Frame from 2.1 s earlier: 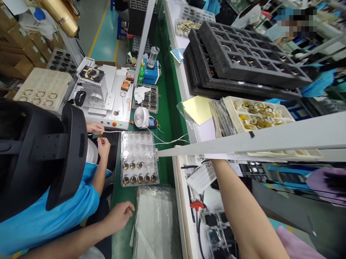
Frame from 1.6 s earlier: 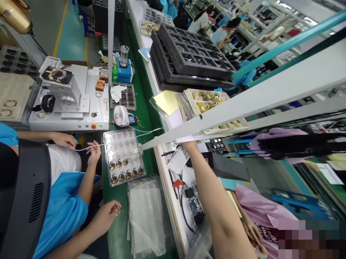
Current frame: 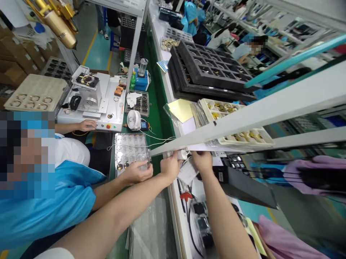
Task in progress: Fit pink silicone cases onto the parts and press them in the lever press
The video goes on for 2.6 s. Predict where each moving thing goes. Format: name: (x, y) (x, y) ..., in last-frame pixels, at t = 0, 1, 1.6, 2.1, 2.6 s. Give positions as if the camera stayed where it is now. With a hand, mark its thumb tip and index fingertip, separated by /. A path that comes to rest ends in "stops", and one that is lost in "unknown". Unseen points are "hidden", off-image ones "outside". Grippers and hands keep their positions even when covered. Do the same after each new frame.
left hand: (182, 163)/(176, 150) (176, 165)/(182, 173) (185, 147)/(193, 156) (194, 152)/(202, 164) (184, 207)/(173, 206)

